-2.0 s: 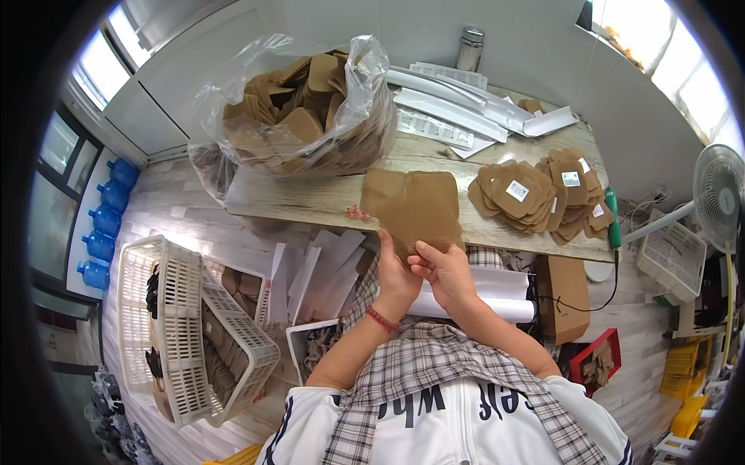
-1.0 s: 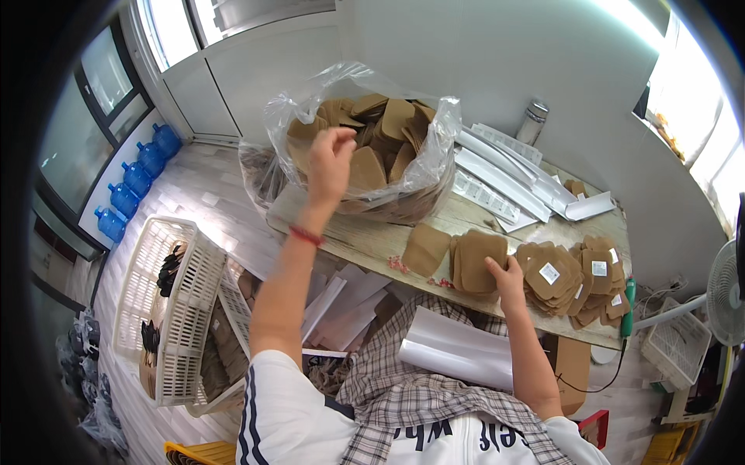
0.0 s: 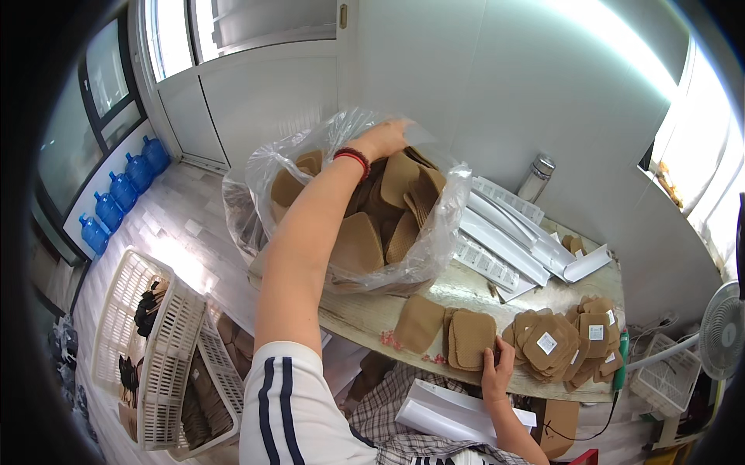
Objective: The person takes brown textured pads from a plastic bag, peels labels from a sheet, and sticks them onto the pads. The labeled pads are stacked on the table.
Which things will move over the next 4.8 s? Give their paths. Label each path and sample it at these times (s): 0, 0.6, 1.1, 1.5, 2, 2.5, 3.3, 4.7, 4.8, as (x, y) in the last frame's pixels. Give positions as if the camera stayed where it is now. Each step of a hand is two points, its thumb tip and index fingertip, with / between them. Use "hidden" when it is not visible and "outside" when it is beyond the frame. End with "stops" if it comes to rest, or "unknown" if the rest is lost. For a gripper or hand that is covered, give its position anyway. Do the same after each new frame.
brown textured pad: (473, 339) (473, 339) (473, 339) (473, 339) (473, 339) (473, 339) (473, 354) stops
small bunch of brown pads: hidden hidden (404, 127) (360, 152) (342, 214) (367, 244) stops
white label backing sheet: (460, 415) (460, 415) (460, 415) (460, 415) (460, 415) (460, 415) (460, 415) (460, 432) (460, 431)
left hand: (403, 140)/(414, 123) (416, 149)/(418, 149) (388, 108)/(395, 101) (342, 137)/(348, 136) (335, 188)/(346, 186) (369, 182)/(376, 172) (467, 378)/(454, 344) (412, 400)/(414, 395) (413, 400)/(415, 395)
right hand: (488, 351)/(498, 339) (486, 355)/(495, 342) (486, 352)/(494, 340) (486, 349)/(495, 337) (486, 347)/(494, 335) (484, 348)/(493, 336) (474, 370)/(503, 348) (429, 417)/(429, 404) (428, 417)/(428, 406)

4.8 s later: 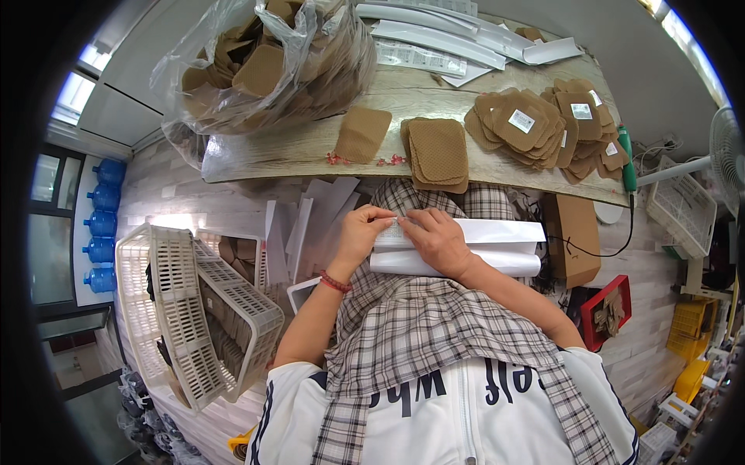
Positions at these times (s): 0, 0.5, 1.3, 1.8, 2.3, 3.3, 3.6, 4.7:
small white printed label: hidden (398, 222) (470, 156) (441, 143) stops
white label backing sheet: (456, 246) (458, 246) (443, 229) (449, 228) stops
left hand: (391, 221)/(392, 215) (400, 218)/(398, 223) (385, 200)/(391, 191) (432, 193)/(436, 166) stops
right hand: (410, 233)/(403, 219) (403, 228)/(404, 227) (484, 158)/(483, 159) (451, 143)/(454, 141) (451, 142)/(453, 142) (450, 143)/(453, 143) (449, 144)/(453, 143) (473, 139)/(471, 130)

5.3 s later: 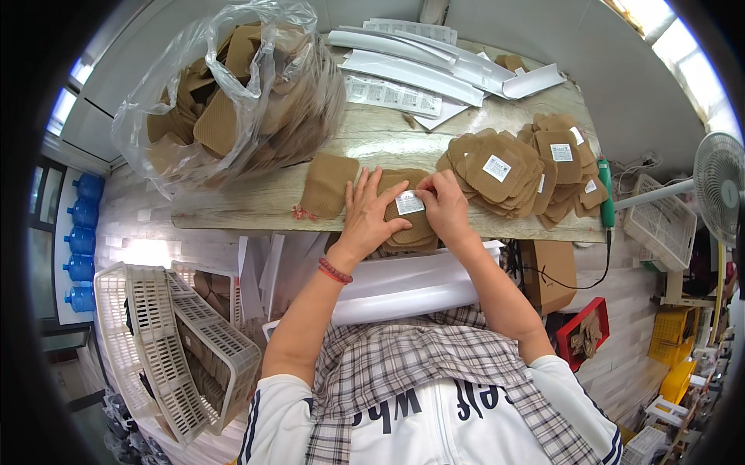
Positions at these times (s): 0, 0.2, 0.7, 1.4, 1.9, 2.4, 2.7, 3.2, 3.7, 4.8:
brown textured pad: (407, 207) (407, 207) (407, 207) (407, 207) (407, 207) (407, 207) (407, 207) (404, 203) (447, 183) (509, 164)
small white printed label: (410, 202) (413, 209) (432, 190) (410, 200) (409, 201) (410, 204) (409, 203) (409, 203) (451, 184) (513, 160)
white label backing sheet: (413, 287) (413, 287) (413, 287) (413, 287) (413, 287) (413, 287) (413, 287) (413, 287) (421, 286) (299, 286)
left hand: (408, 226)/(406, 184) (409, 229)/(408, 186) (398, 216)/(399, 189) (395, 239)/(400, 222) (395, 235)/(401, 203) (393, 237)/(405, 215) (393, 237)/(406, 215) (395, 241)/(404, 213) (390, 298)/(393, 261) (267, 347)/(268, 340)
right hand: (421, 193)/(423, 190) (429, 204)/(428, 204) (445, 183)/(445, 185) (423, 195)/(427, 195) (421, 195)/(426, 193) (421, 195)/(426, 194) (428, 194)/(434, 172) (425, 178)/(429, 174) (488, 174)/(489, 172) (430, 298)/(434, 271)

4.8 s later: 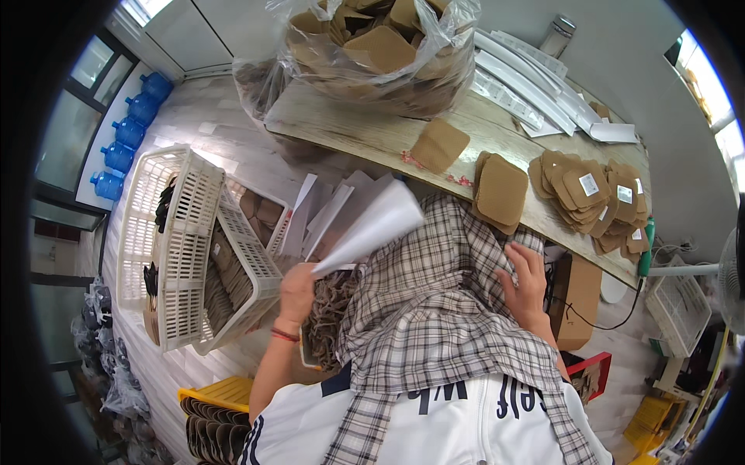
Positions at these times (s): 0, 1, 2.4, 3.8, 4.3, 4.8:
white label backing sheet: (372, 226) (322, 188) (264, 181) stops
stacked white plastic crates: (198, 250) (198, 250) (198, 250) (198, 250) (194, 272) (185, 281)
left hand: (313, 274)/(317, 267) (311, 193)/(307, 180) (308, 222)/(301, 208) (297, 255)/(284, 241) (277, 288)/(272, 282) (308, 126)/(300, 115)
right hand: (496, 272)/(509, 247) (479, 177)/(504, 150) (399, 187)/(389, 152) (410, 189)/(395, 154) (409, 192)/(398, 156) (407, 196)/(397, 159)

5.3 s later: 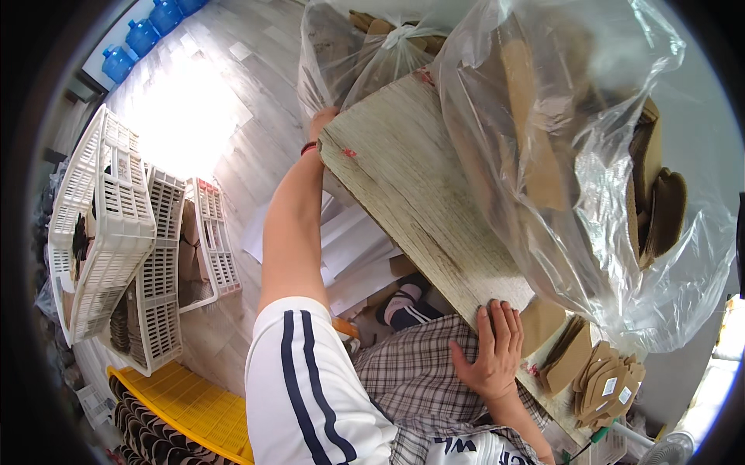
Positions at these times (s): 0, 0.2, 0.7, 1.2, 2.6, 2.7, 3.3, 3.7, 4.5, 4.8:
clear plastic bag of brown pads with handles: (363, 64) (357, 66) (301, 143) (274, 210) (276, 245) (279, 246) (287, 259) (285, 255) (283, 250) (281, 246)
left hand: (343, 121)/(339, 119) (320, 126)/(315, 126) (259, 221)/(256, 218) (243, 294)/(238, 297) (258, 236)/(264, 228) (263, 237)/(267, 222) (285, 254)/(287, 248) (289, 256)/(291, 250) (259, 239)/(260, 224) (227, 215)/(226, 215)
right hand: (459, 342)/(483, 308) (459, 341)/(483, 308) (461, 335)/(485, 302) (463, 329)/(486, 297) (403, 329)/(402, 320) (332, 312)/(332, 301) (295, 260)/(304, 258) (301, 271)/(309, 269) (310, 298)/(302, 296) (299, 300)/(295, 268)

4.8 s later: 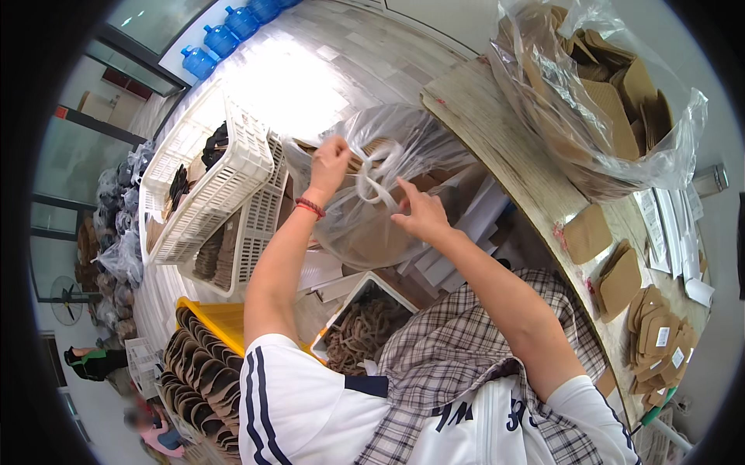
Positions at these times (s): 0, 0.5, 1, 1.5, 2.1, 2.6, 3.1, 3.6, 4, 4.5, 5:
left hand: (347, 148)/(345, 150) (377, 193)/(376, 182) (323, 267)/(324, 251) (363, 288)/(365, 288) (331, 221)/(331, 219) (329, 214)/(317, 205) (324, 206)/(315, 205) (328, 210)/(323, 206) (333, 163)/(328, 162) (335, 161)/(332, 157) (337, 172)/(332, 165)
right hand: (396, 217)/(395, 193) (396, 300)/(392, 283) (387, 316)/(373, 284) (416, 329)/(405, 304) (487, 316)/(488, 310) stops

